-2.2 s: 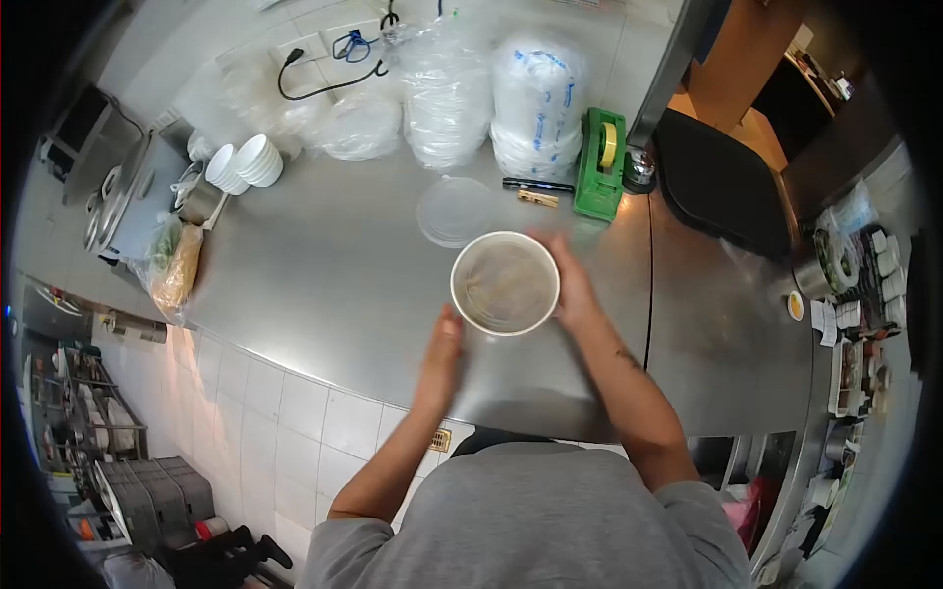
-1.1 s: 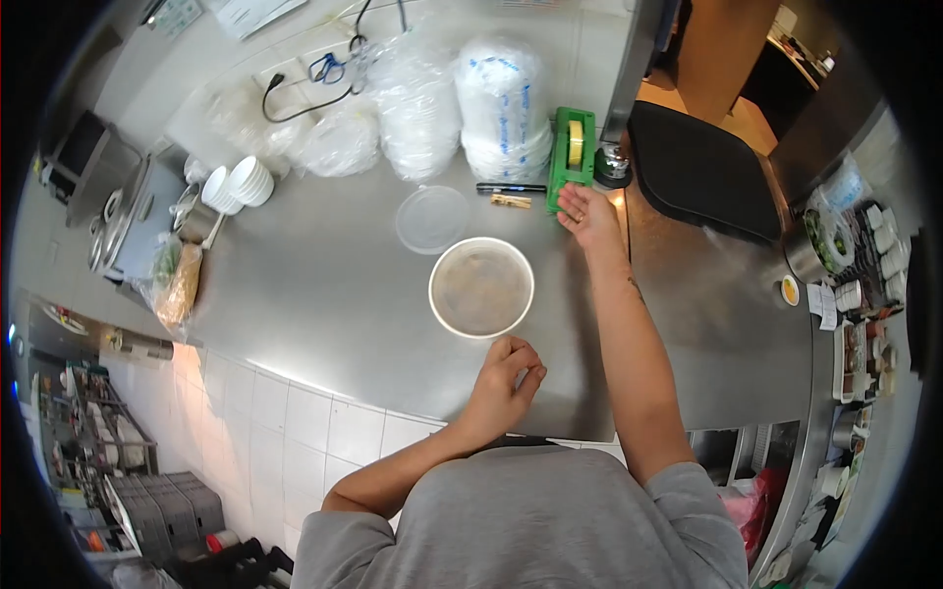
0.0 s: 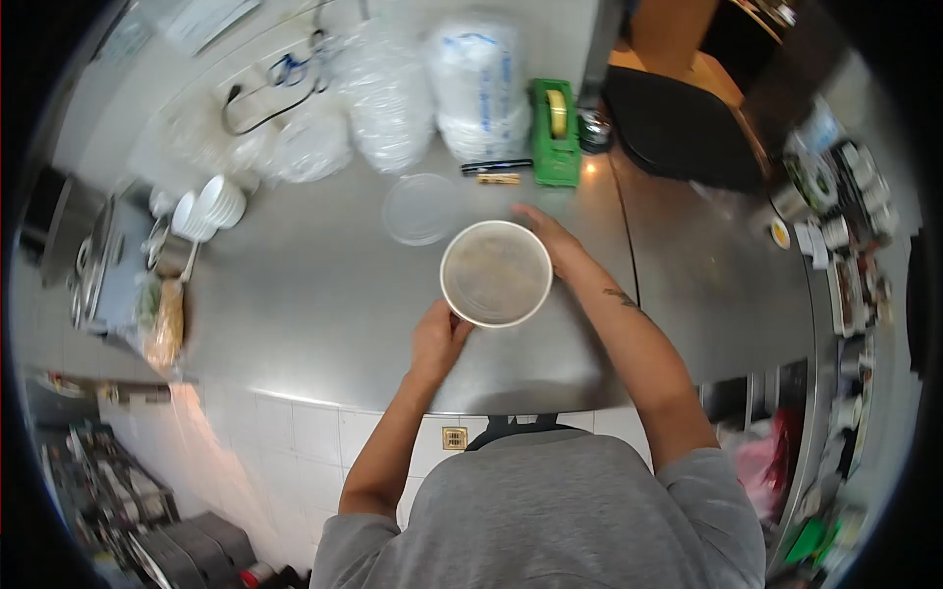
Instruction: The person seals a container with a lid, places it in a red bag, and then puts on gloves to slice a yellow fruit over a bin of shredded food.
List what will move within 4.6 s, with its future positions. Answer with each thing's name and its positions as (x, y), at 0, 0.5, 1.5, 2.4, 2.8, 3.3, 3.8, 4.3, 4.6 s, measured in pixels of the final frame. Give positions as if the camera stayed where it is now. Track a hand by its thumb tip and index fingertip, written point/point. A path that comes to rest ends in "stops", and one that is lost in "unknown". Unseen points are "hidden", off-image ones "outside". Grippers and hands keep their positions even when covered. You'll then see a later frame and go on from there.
white paper food container with clear lid: (497, 274) (522, 266) stops
red carrier bag: hidden hidden hidden (773, 440) (767, 439) (765, 435) (756, 445) (754, 409) (793, 416)
left hand: (469, 319)/(457, 309) (492, 321)/(490, 317) (721, 476)/(719, 475) (778, 426)/(776, 426) (767, 423)/(766, 425) (761, 428)/(764, 425) (775, 448)/(783, 431) (695, 338)/(703, 345) (762, 290)/(762, 285)
right hand: (512, 229)/(507, 223) (639, 284)/(628, 274) (776, 448)/(779, 450) (785, 430)/(779, 427) (788, 434)/(785, 426) (798, 431)/(785, 432) (784, 435)/(777, 437) (784, 432)/(777, 439) (824, 357)/(832, 322)

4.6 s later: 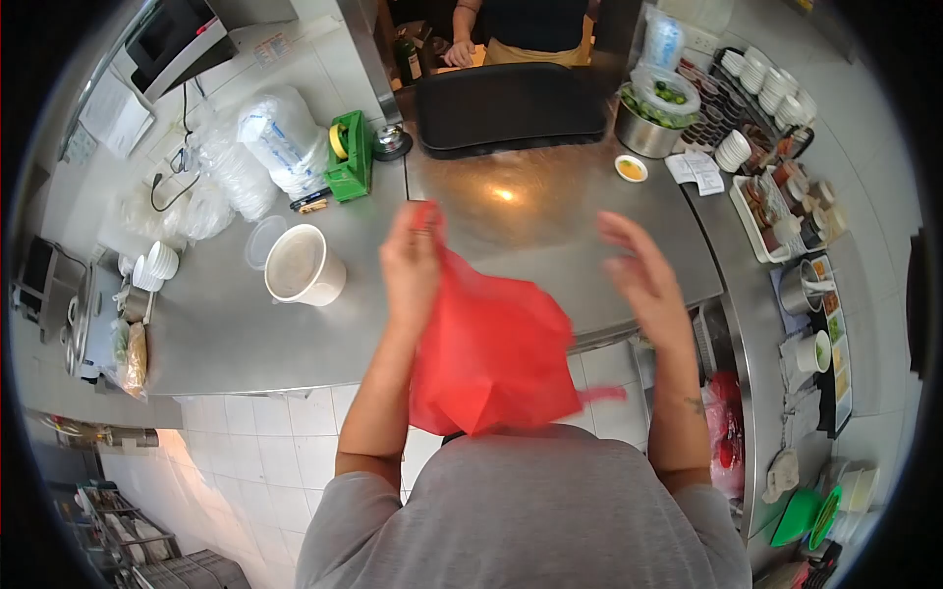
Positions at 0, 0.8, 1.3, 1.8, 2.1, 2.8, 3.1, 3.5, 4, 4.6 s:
white paper food container with clear lid: (304, 267) (313, 227) (473, 295) (445, 206) (433, 168) hidden hidden hidden hidden hidden
red carrier bag: (489, 350) (369, 356) (464, 274) (444, 203) (458, 191) (562, 179) (712, 210) (712, 210) (712, 210) hidden
left hand: (423, 215)/(432, 211) (285, 257)/(293, 239) (411, 299)/(415, 274) (386, 191)/(388, 181) (420, 154)/(428, 143) (485, 138)/(475, 131) (607, 105)/(590, 91) (812, 208)/(802, 181) (508, 97)/(504, 91) (741, 230)/(745, 218)
right hand: (605, 267)/(607, 218) (368, 302)/(373, 317) (369, 311)/(367, 296) (437, 248)/(425, 252) (632, 213)/(623, 194) unknown

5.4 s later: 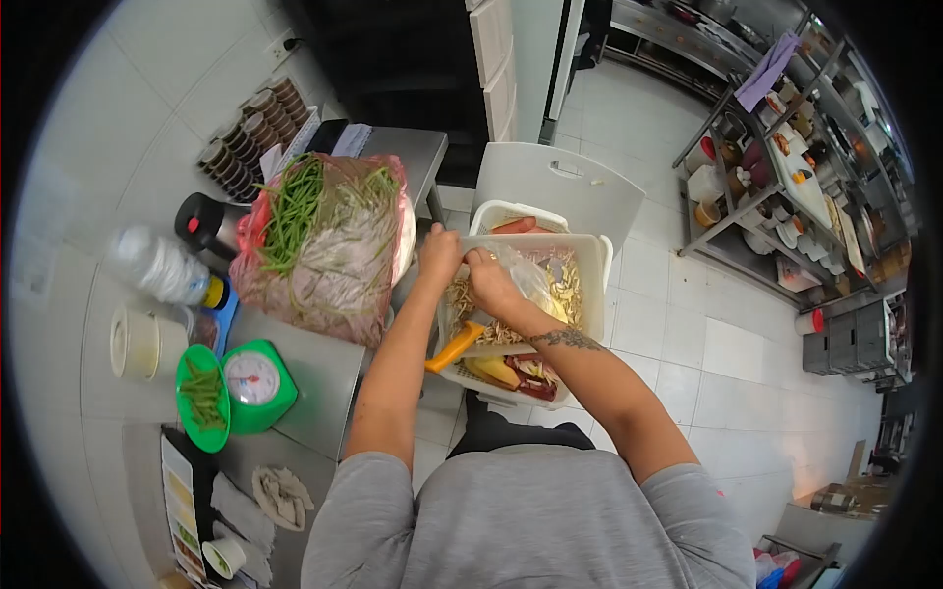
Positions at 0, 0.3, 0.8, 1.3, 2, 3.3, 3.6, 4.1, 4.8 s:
left hand: (456, 249)/(454, 239) (539, 256)/(543, 240) (589, 317)/(602, 303) (631, 321)/(640, 307) (626, 300)/(623, 285) (513, 274)/(506, 270) (503, 279)/(503, 272) (507, 275)/(507, 269) (442, 246)/(472, 233)
right hand: (475, 273)/(464, 259) (495, 248)/(500, 230) (550, 254)/(561, 227) (541, 273)/(546, 262) (610, 269)/(575, 260) (510, 293)/(521, 290) (523, 284)/(528, 285) (504, 308)/(506, 298) (504, 313)/(512, 294)

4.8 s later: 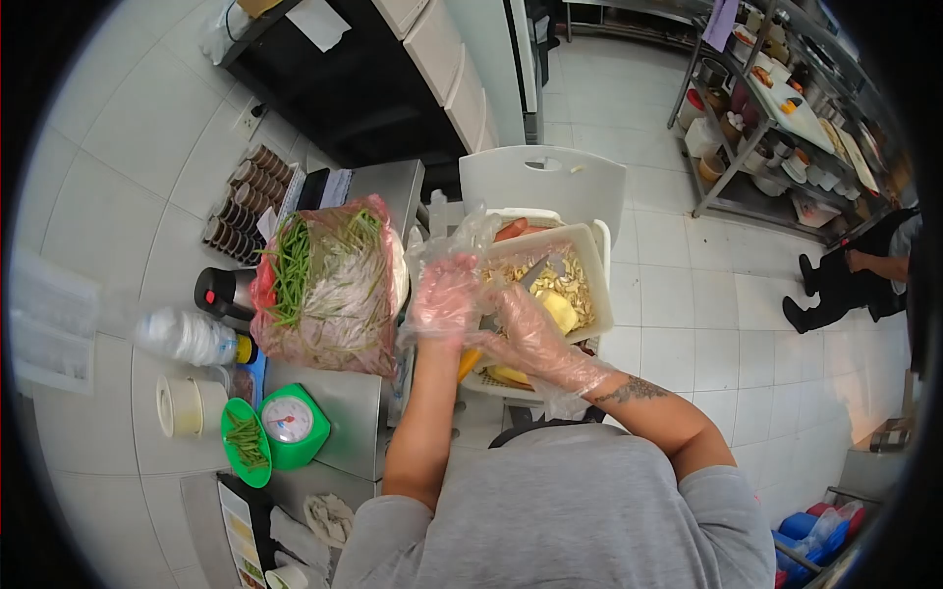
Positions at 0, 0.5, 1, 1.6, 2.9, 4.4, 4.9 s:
knife with orange handle: (526, 280) (526, 280) (526, 280) (504, 298) (508, 329) (511, 318) (509, 326)
left hand: (421, 274)/(445, 256) (449, 274)/(450, 246) (415, 260)/(441, 232) (487, 310)/(485, 293) (482, 363)/(482, 356) (483, 351)/(483, 347) (481, 359)/(479, 354)
right hand: (480, 327)/(483, 309) (472, 329)/(471, 311) (460, 370)/(463, 362) (512, 338)/(521, 323) (553, 314)/(553, 289) (549, 298)/(555, 280) (544, 314)/(556, 276)

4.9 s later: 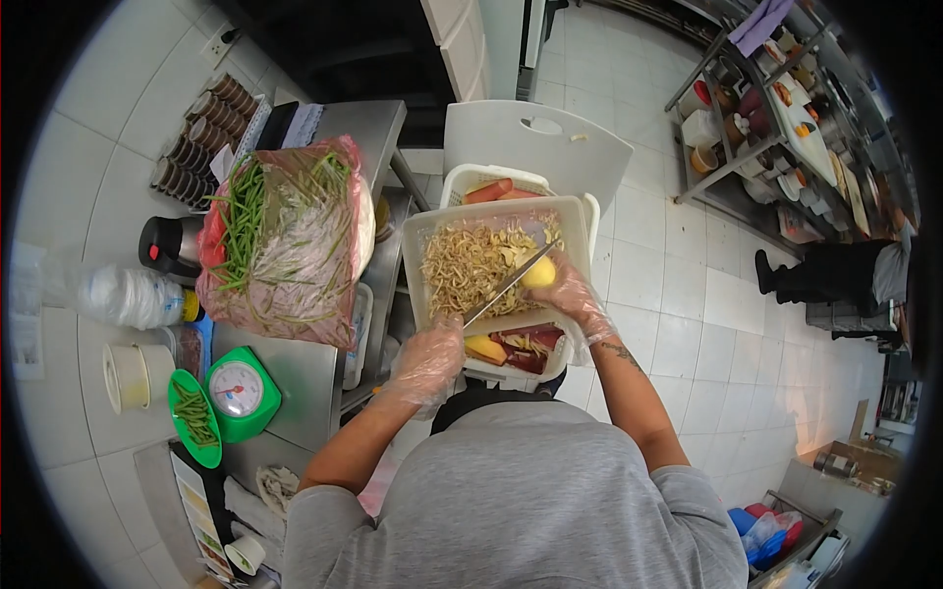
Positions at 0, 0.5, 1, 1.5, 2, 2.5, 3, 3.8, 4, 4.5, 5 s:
knife with orange handle: (486, 305) (480, 312) (483, 322) (485, 331) (513, 290) (522, 273) (507, 311) (522, 277) (508, 292) (506, 286) (496, 296)
peeled yellow fruit: (538, 271) (534, 272) (534, 279) (541, 278) (535, 279) (540, 282) (557, 281) (536, 297) (543, 292) (549, 277) (546, 273)
left hand: (451, 338)/(449, 331) (444, 345)/(443, 338) (447, 358)/(447, 347) (450, 368)/(448, 356) (488, 327)/(487, 317) (497, 305)/(494, 299) (484, 342)/(480, 336) (491, 312)/(489, 303) (477, 326)/(477, 319) (479, 317)/(474, 309) (461, 329)/(458, 326)
right hand: (525, 294)/(541, 252) (523, 297)/(535, 260) (524, 301)/(535, 269) (532, 301)/(546, 265) (528, 299)/(543, 260) (530, 303)/(548, 266) (545, 291)/(556, 257) (542, 284)/(535, 265) (546, 280)/(533, 262) (567, 252)/(549, 251) (567, 259)/(546, 256)

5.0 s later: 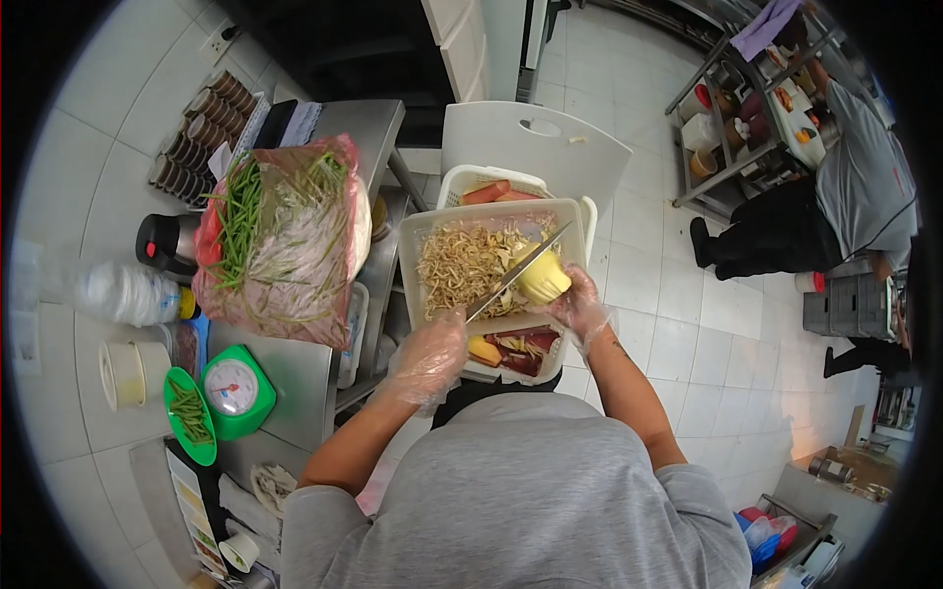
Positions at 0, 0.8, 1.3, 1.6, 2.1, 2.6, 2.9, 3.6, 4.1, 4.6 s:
knife with orange handle: (491, 299) (495, 267) (520, 285) (504, 285) (504, 304) (517, 272) (516, 298) (539, 270) (513, 277) (510, 301)
peeled yellow fruit: (542, 275) (559, 267) (555, 286) (555, 283) (555, 284) (566, 279) (576, 274) (552, 296) (580, 288) (551, 285)
left hand: (456, 331)/(452, 328) (482, 292)/(474, 289) (496, 314)/(493, 304) (478, 319)/(474, 308) (462, 341)/(461, 326) (482, 303)/(481, 293) (471, 333)/(471, 323) (511, 299)/(505, 292) (485, 313)/(478, 306) (467, 337)/(466, 329)
right hand: (563, 262)/(542, 258) (581, 253)/(558, 248) (573, 270)/(554, 267) (568, 278)/(553, 265) (571, 273)/(554, 267) (588, 267)/(567, 262) (595, 264)/(574, 256) (570, 288)/(552, 280) (606, 288)/(574, 257) (547, 298)/(549, 259)

